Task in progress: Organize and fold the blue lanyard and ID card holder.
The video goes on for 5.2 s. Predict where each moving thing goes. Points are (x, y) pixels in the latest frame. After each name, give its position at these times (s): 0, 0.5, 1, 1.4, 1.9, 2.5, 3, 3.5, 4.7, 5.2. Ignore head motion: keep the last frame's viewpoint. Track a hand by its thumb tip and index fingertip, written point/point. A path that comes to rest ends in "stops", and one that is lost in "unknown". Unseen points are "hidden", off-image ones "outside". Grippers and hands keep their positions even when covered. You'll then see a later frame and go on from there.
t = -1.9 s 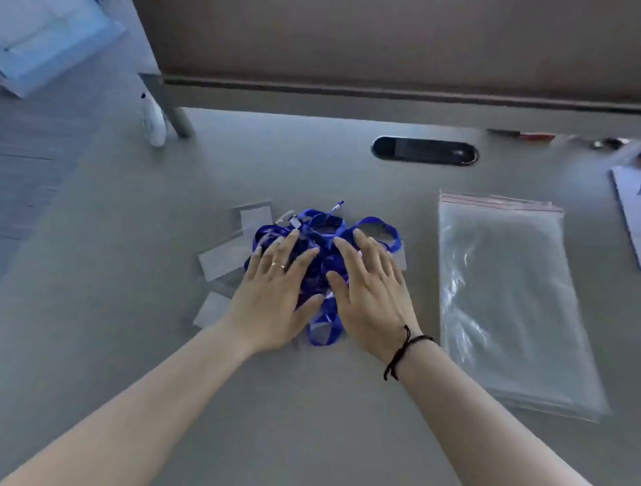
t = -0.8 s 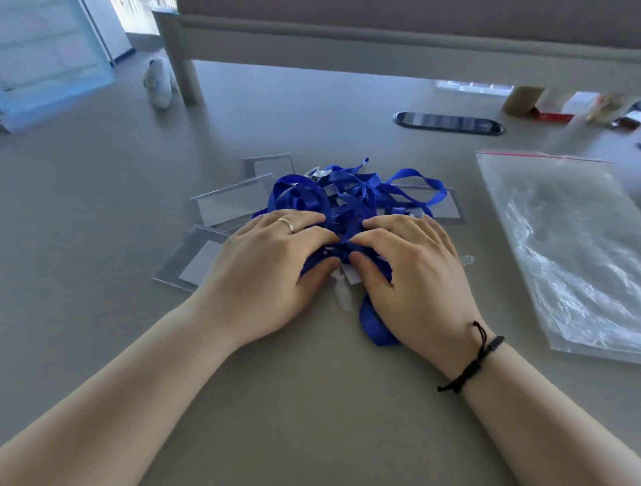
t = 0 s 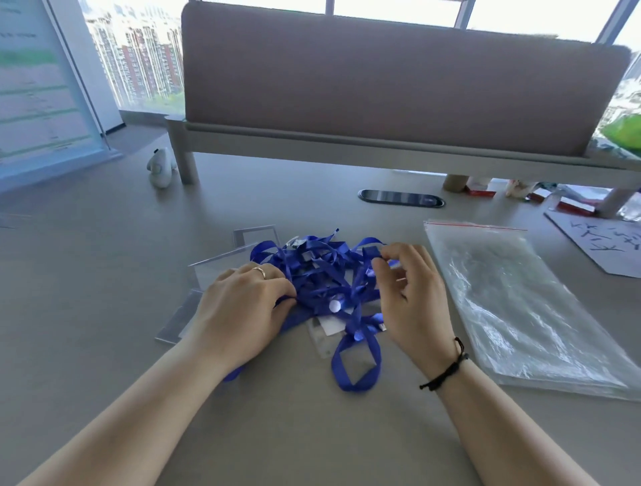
blue lanyard: (357, 336) (354, 328) (362, 342) (386, 346) (393, 371) (348, 335) (367, 392) (316, 317) (296, 302) (324, 332)
clear ID card holder: (329, 333) (329, 333) (329, 333) (329, 333) (329, 333) (315, 281) (307, 304) (303, 354) stops
left hand: (290, 299)/(292, 298) (321, 299)/(313, 258) (323, 298)/(312, 319) (342, 345)/(343, 328) (284, 368)/(298, 289) (300, 265)/(304, 253) (289, 254)/(297, 249) (317, 313)/(335, 271) (283, 226)/(273, 253) (315, 328)/(335, 315)
right hand: (377, 262)/(373, 262) (370, 256)/(370, 271) (351, 297)/(364, 305) (383, 290)/(394, 281) (332, 337)/(350, 331) (300, 291)/(314, 282) (303, 341)/(321, 340) (291, 249)/(275, 242) (312, 309)/(325, 341) (322, 342)/(325, 339)

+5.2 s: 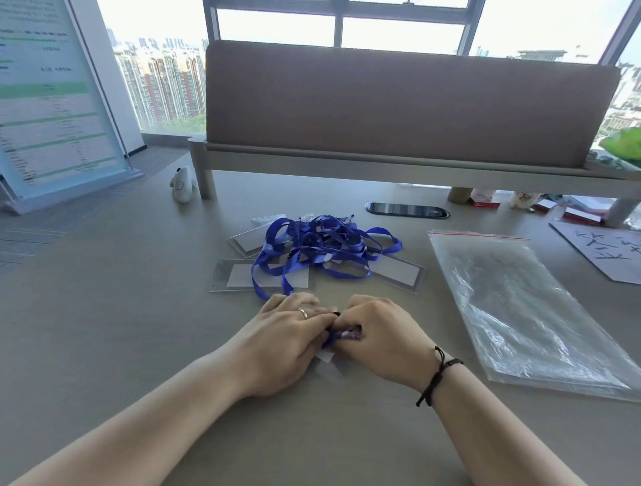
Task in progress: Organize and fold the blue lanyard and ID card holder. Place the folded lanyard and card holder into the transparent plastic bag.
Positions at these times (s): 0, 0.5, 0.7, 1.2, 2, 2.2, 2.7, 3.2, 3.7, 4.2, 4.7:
blue lanyard: (333, 336) (313, 359) (302, 359) (284, 351) (237, 350) stops
clear ID card holder: (327, 361) (313, 389) (300, 389) (307, 367) (283, 376) (277, 378) stops
transparent zip bag: (513, 306) (513, 306) (513, 306) (513, 306) (513, 306) (521, 309) (525, 311) (525, 312) (489, 334) (432, 313) (378, 338)
left hand: (324, 327)/(343, 317) (303, 368)/(316, 345) (285, 378)/(307, 364) (292, 394)/(288, 331) (474, 292)/(457, 286) (490, 301)/(466, 272) (483, 303)/(466, 279) (479, 288)/(464, 262) (423, 255)/(395, 245) (415, 335)/(411, 324) (348, 366)/(351, 355)
right hand: (330, 342)/(333, 339) (318, 374)/(320, 349) (297, 401)/(305, 354) (292, 392)/(304, 330) (484, 303)/(497, 318) (493, 299)/(490, 306) (487, 296)/(489, 298) (506, 290)/(504, 298) (492, 316)/(490, 322) (475, 316)/(473, 323) (321, 300)/(348, 319)

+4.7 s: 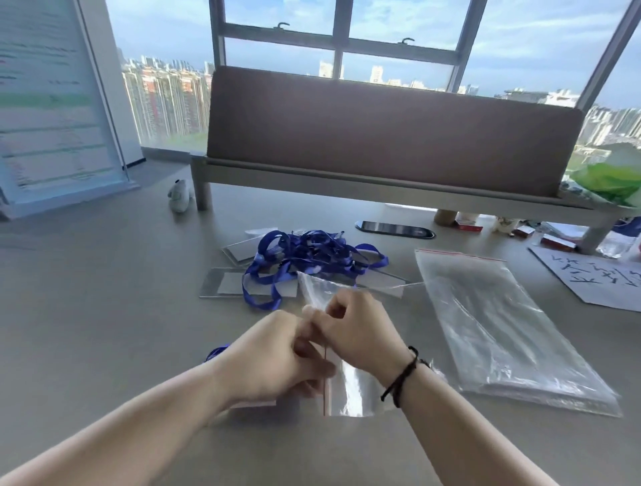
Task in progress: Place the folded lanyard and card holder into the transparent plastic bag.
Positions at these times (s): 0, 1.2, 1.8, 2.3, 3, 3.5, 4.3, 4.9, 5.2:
blue lanyard: (216, 354) (288, 352) (293, 377) (286, 383) (294, 369) (298, 354) (304, 330) (298, 377) (304, 346)
clear ID card holder: (252, 405) (216, 343) (328, 370) (329, 377) (293, 356) hidden hidden hidden (321, 372)
transparent zip bag: (361, 346) (370, 339) (367, 334) (363, 333) (348, 322) (356, 312) (352, 320) (354, 336) (345, 355)
left hand: (330, 370)/(334, 359) (273, 345)/(293, 302) (283, 358)/(334, 345) (289, 360)/(333, 332) (283, 355)/(313, 348) (290, 344)/(290, 355) (301, 370)/(313, 361) (294, 368)/(282, 346) (273, 372)/(276, 330)
right hand: (307, 306)/(332, 325) (312, 347)/(320, 333) (313, 353)/(304, 340) (309, 361)/(305, 360) (314, 331)/(309, 331) (311, 333)/(293, 326) (296, 351)/(293, 331) (286, 334)/(276, 326) (277, 297)/(292, 274)

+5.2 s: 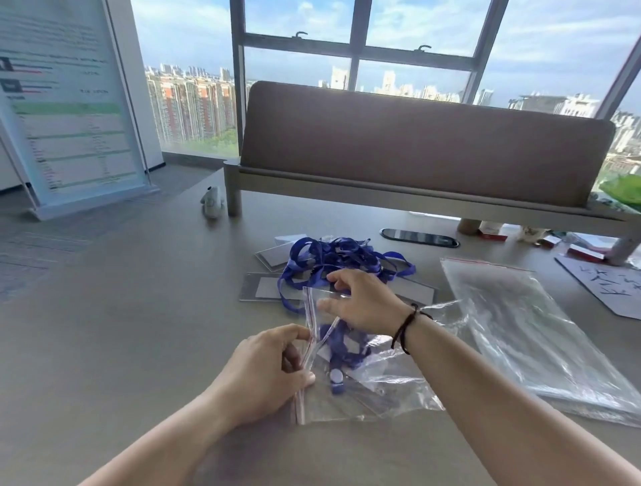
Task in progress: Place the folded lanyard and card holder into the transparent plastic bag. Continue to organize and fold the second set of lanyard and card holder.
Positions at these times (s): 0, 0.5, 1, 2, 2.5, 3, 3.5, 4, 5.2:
blue lanyard: (344, 351) (341, 328) (342, 378) (290, 363) (181, 333) (140, 326) (154, 326) (157, 300) (137, 294)
clear ID card holder: (356, 376) (346, 363) (331, 400) (294, 364) (194, 337) (156, 331) hidden hidden (148, 298)
transparent zip bag: (381, 361) (376, 373) (347, 346) (289, 276) (199, 298) (166, 288) (160, 277) (158, 259) (160, 265)
blue lanyard: (293, 288) (293, 288) (293, 288) (293, 288) (293, 288) (293, 288) (293, 288) (293, 288) (324, 301)
left hand: (315, 374)/(316, 334) (293, 338)/(289, 333) (312, 313)/(319, 311) (251, 309)/(254, 308) (129, 278)/(144, 272) (91, 283)/(84, 256) (151, 297)/(159, 275) (154, 275)/(164, 254) (331, 313)/(343, 299)
right hand: (316, 303)/(327, 281) (339, 271)/(340, 280) (379, 228)/(373, 234) (343, 248)/(324, 253) (260, 253)/(261, 221) (216, 270)/(242, 224) (155, 298)/(162, 278) (161, 270)/(166, 254) (328, 321)/(334, 280)

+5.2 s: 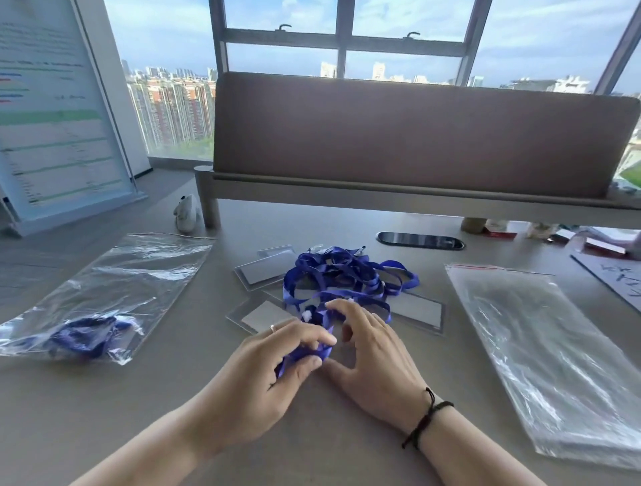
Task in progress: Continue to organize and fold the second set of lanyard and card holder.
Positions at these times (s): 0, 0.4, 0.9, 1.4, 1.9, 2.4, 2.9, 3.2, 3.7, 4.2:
blue lanyard: (309, 341) (307, 343) (301, 338) (251, 331) (211, 323) (265, 314) (355, 451) (363, 455) (361, 444) (341, 445)
clear ID card holder: (265, 317) (265, 317) (265, 317) (271, 319) (276, 321) (292, 364) (369, 460) (377, 461) (379, 444) (333, 443)
left hand: (318, 358)/(332, 341) (323, 370)/(311, 319) (302, 340)/(301, 360) (248, 278)/(262, 305) (212, 268)/(197, 297) (261, 311)/(273, 326) (366, 465)/(345, 456) (388, 485)/(373, 442) outside/(381, 383) (496, 372)/(475, 327)
right hand: (316, 362)/(323, 308) (344, 338)/(332, 350) (345, 330)/(322, 329) (268, 370)/(269, 372) (259, 342)/(296, 315) (287, 401)/(313, 331) outside/(356, 394) outside/(349, 439) outside/(380, 429) (500, 354)/(509, 349)

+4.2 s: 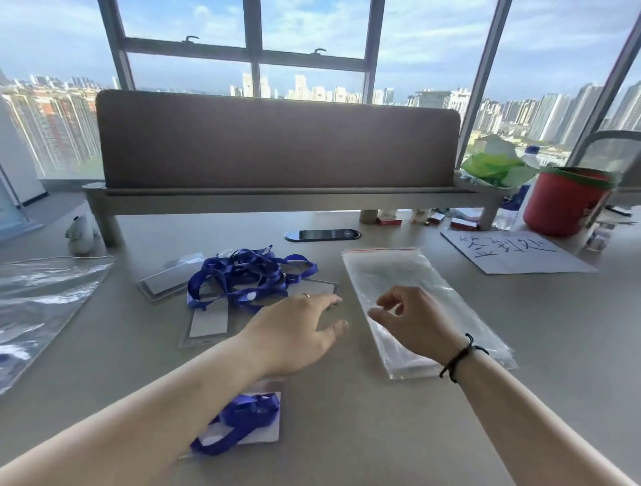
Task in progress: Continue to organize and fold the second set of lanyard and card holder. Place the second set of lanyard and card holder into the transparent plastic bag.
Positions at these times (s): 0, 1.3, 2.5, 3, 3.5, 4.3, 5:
blue lanyard: (238, 419) (238, 419) (238, 419) (238, 419) (238, 419) (238, 419) (251, 404)
transparent zip bag: (416, 306) (383, 323) (289, 312) (273, 301) (274, 299) (278, 296) (289, 300)
left hand: (350, 322)/(343, 293) (331, 244)/(333, 250) (263, 321)/(256, 329) (239, 293)/(243, 313) (236, 309)/(243, 321) (229, 321)/(233, 344) (253, 435)/(255, 354)
right hand: (368, 312)/(377, 308) (375, 299)/(374, 300) (218, 338)/(248, 298) (247, 345)/(241, 320) (271, 310)/(264, 308) (291, 315)/(283, 297) (280, 328)/(279, 317)

